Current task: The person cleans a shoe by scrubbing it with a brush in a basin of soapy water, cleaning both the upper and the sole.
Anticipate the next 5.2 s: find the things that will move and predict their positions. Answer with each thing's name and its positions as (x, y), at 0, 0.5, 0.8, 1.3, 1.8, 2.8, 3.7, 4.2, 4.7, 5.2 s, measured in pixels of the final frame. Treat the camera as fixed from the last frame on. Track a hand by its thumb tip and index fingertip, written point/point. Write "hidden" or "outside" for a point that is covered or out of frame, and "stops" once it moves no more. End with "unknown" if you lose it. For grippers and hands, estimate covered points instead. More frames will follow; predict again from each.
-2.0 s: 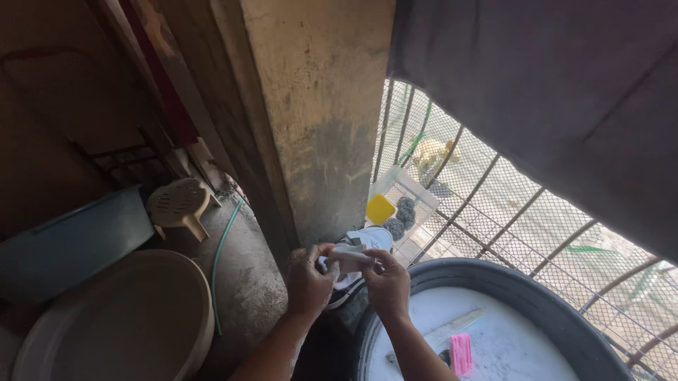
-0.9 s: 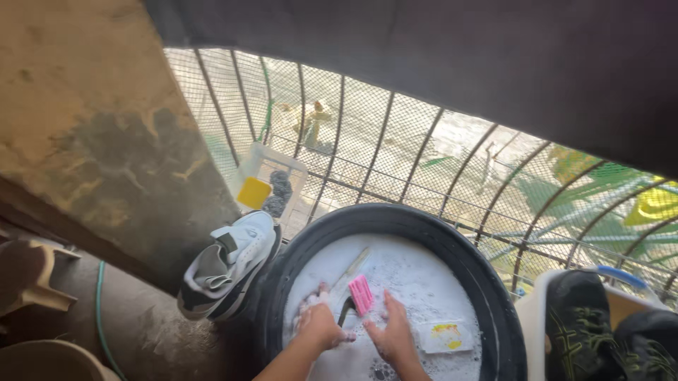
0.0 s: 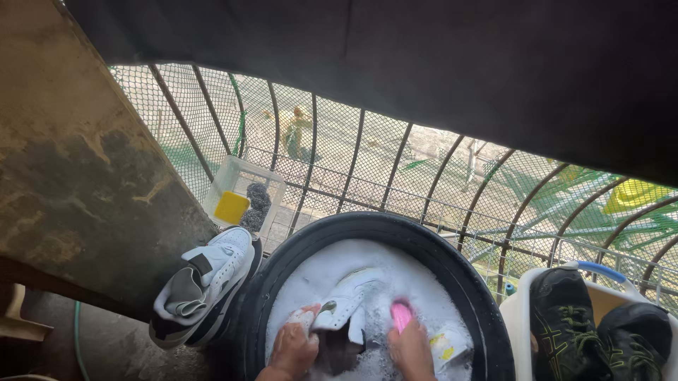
white sneaker with dark swoosh: (343, 315) (387, 324) (439, 302) (396, 327) (407, 325) (443, 330) (447, 341) (400, 330) (383, 325) (380, 323)
pink scrub brush: (402, 315) (440, 334) (431, 336) (454, 308) (468, 304) (526, 329) (426, 346) (494, 353) hidden hidden
white scrub brush with yellow label: (447, 346) (447, 346) (447, 346) (447, 346) (447, 346) (447, 346) (447, 346) (442, 348) (438, 350) (416, 313)
left hand: (316, 335)/(318, 302) (368, 346)/(360, 336) (371, 328)/(377, 307) (388, 337)/(383, 341) (390, 341)/(388, 328) (407, 363)/(408, 349) (403, 368)/(374, 327) (377, 358)/(388, 346) (382, 350)/(361, 349) (382, 365)/(374, 349)
right hand: (397, 323)/(414, 319) (428, 339)/(424, 329) (414, 350)/(422, 331) (416, 334)/(423, 303) (418, 320)/(424, 301) (387, 330)/(385, 309) (338, 366)/(331, 356) (442, 347)/(447, 329) (413, 358)/(459, 338) (403, 330)/(419, 296)

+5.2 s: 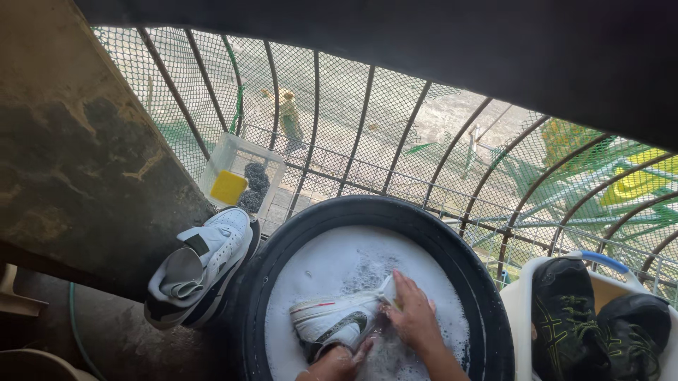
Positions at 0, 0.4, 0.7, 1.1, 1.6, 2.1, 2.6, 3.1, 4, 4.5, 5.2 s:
white sneaker with dark swoosh: (339, 317) (341, 322) (338, 316) (348, 310) (352, 306) (366, 308) (365, 309) (350, 312) (369, 309) (368, 309) (353, 318)
white scrub brush with yellow label: (391, 292) (388, 292) (379, 298) (394, 296) (375, 293) (410, 290) (400, 296) (365, 295) (423, 299) (421, 298) (364, 294)
left hand: (367, 346)/(359, 330) (368, 355)/(358, 345) (361, 370)/(350, 358) (343, 309)/(302, 281) (355, 309)/(339, 279) (364, 322)/(330, 276) (367, 328)/(335, 278) (360, 333)/(333, 277) (364, 333)/(335, 279) stops
right hand: (383, 308)/(396, 271) (389, 309)/(376, 276) (379, 319)/(368, 283) (399, 318)/(388, 281) (389, 315)/(367, 287) (407, 306)/(401, 279) (402, 314)/(390, 286) (366, 318)/(358, 289) (429, 319)/(406, 286) (423, 316)/(411, 282) (378, 318)/(357, 289)

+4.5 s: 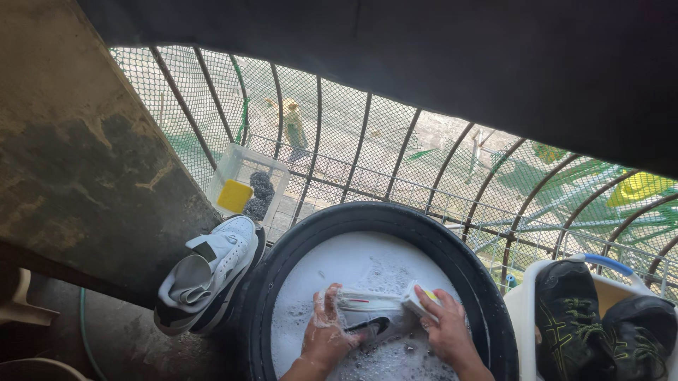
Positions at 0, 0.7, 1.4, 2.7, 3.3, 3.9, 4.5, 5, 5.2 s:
white sneaker with dark swoosh: (371, 311) (356, 319) (367, 313) (350, 304) (363, 306) (397, 316) (358, 298) (356, 307) (362, 310)
white scrub brush with yellow label: (423, 301) (367, 295) (416, 303) (368, 303) (410, 313) (335, 299) (362, 314) (393, 315) (420, 306)
left hand: (367, 335)/(338, 283) (368, 339)/(339, 284) (366, 338)/(324, 277) (341, 316)/(339, 291) (342, 320)/(323, 287) (345, 313)/(339, 298) (340, 311)/(333, 295) (327, 322)/(312, 304) (326, 330)/(311, 314)
right hand: (425, 319)/(413, 286) (381, 320)/(360, 291) (412, 318)/(395, 293) (377, 335)/(358, 308) (403, 333)/(390, 298) (350, 323)/(332, 300) (371, 346)/(349, 316) (390, 338)/(381, 311) (414, 328)/(413, 298)

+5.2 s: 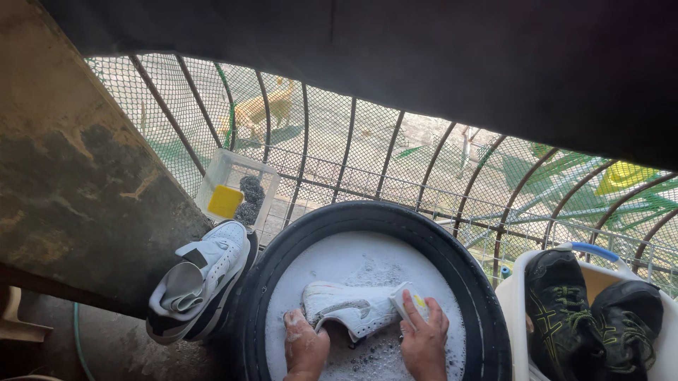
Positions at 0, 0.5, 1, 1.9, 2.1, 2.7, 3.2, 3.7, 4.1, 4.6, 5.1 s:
white sneaker with dark swoosh: (355, 308) (361, 305) (351, 289) (344, 304) (336, 309) (345, 312) (337, 312) (342, 313) (350, 310) (362, 313) (354, 313)
white scrub brush with yellow label: (411, 302) (422, 298) (375, 294) (403, 284) (370, 286) (409, 292) (374, 292) (368, 291) (417, 297) (413, 306) (405, 295)
left hand: (319, 329)/(303, 314) (360, 334)/(347, 328) (371, 316)/(357, 298) (335, 307)/(341, 312) (353, 319)/(357, 328) (355, 331)/(344, 341) (356, 340)/(350, 342) (362, 345)/(351, 347) (358, 341)/(349, 351) (352, 321)/(356, 315) (346, 316)/(336, 322)
right hand: (405, 323)/(404, 294) (411, 317)/(420, 288) (379, 323)/(377, 289) (396, 307)/(397, 276) (381, 310)/(375, 278) (397, 310)/(402, 282) (384, 312)/(361, 284) (379, 306)/(363, 283) (420, 315)/(416, 283) (406, 317)/(425, 287) (394, 311)/(410, 280)

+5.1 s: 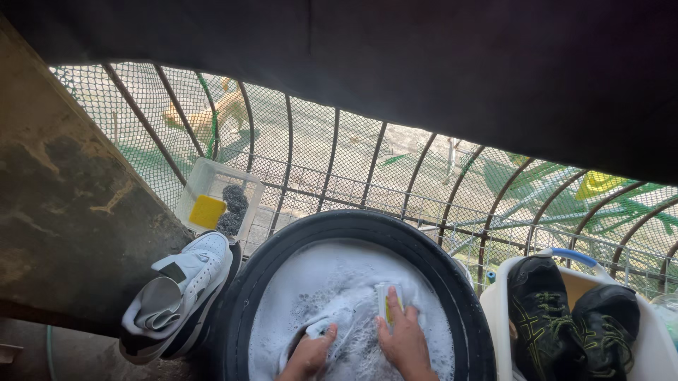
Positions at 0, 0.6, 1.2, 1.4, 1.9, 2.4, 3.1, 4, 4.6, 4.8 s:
white sneaker with dark swoosh: (339, 322) (340, 324) (343, 306) (343, 316) (346, 321) (345, 331) (363, 329) (344, 323) (344, 316) (351, 322)
white scrub brush with yellow label: (389, 303) (364, 322) (359, 332) (375, 260) (383, 283) (389, 292) (398, 299) (374, 321) (352, 333) (399, 308)
left hand: (331, 325)/(321, 331) (311, 310)/(336, 319) (308, 294)/(341, 301) (315, 288)/(351, 300) (345, 314)/(348, 323) (339, 325)/(343, 334) (352, 362)/(350, 327) (329, 357)/(333, 295) stops
right hand: (379, 319)/(393, 287) (355, 347)/(363, 304) (347, 356)/(365, 312) (361, 281)/(386, 248) (370, 300)/(398, 267) (373, 314)/(400, 278) (388, 309)/(417, 291) (398, 337)/(374, 301) (384, 345)/(343, 330) (413, 327)/(385, 296)

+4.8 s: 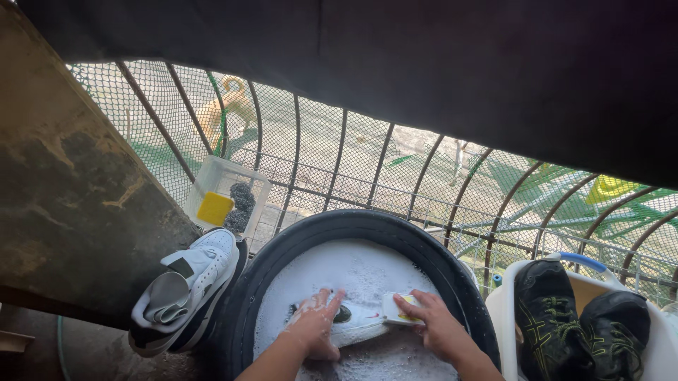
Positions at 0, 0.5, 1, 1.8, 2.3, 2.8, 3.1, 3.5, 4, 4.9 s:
white sneaker with dark swoosh: (355, 321) (347, 309) (351, 306) (344, 309) (344, 311) (372, 308) (357, 301) (359, 306) (360, 318) (352, 285)
white scrub brush with yellow label: (403, 308) (376, 310) (387, 305) (354, 317) (368, 322) (424, 312) (386, 307) (380, 324) (420, 321) (389, 303)
left hand: (332, 357)/(340, 296) (319, 327)/(331, 286) (326, 328)/(336, 284) (325, 333)/(337, 288) (325, 324)/(331, 280) (348, 316)/(345, 304) (339, 316)/(340, 302) (348, 328)/(343, 312) (339, 335)/(348, 327) (382, 303)/(359, 290)
right hand: (417, 328)/(389, 295) (397, 334)/(366, 307) (401, 329)/(374, 302) (378, 334)/(354, 310) (385, 346)/(361, 316) (419, 336)/(420, 296) (395, 332)/(378, 300) (378, 355)/(377, 312) (410, 343)/(424, 308) (384, 332)/(400, 285)

